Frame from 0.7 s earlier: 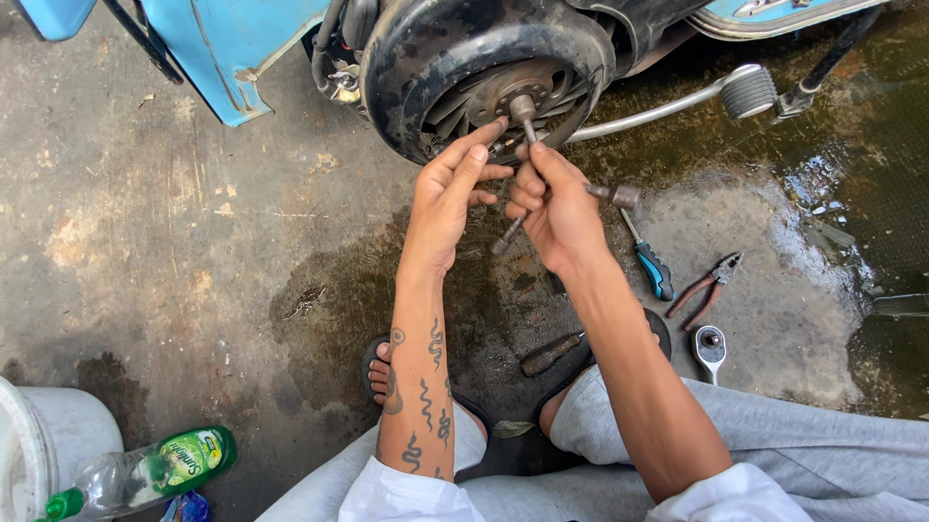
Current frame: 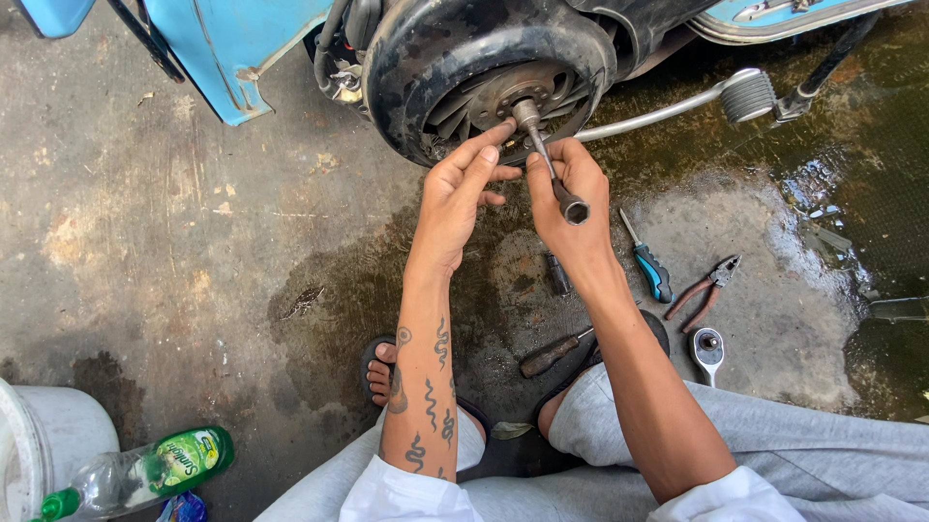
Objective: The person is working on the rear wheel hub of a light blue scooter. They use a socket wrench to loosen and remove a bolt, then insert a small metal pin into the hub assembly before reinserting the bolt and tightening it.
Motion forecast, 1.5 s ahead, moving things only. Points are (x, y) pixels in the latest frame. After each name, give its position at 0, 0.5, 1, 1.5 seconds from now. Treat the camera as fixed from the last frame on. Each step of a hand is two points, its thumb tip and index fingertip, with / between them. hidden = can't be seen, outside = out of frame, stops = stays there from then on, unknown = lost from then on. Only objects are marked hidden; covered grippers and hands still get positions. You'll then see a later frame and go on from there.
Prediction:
right hand: (537, 158)/(530, 167) (537, 149)/(530, 159) (537, 149)/(536, 155) (531, 138)/(520, 148)

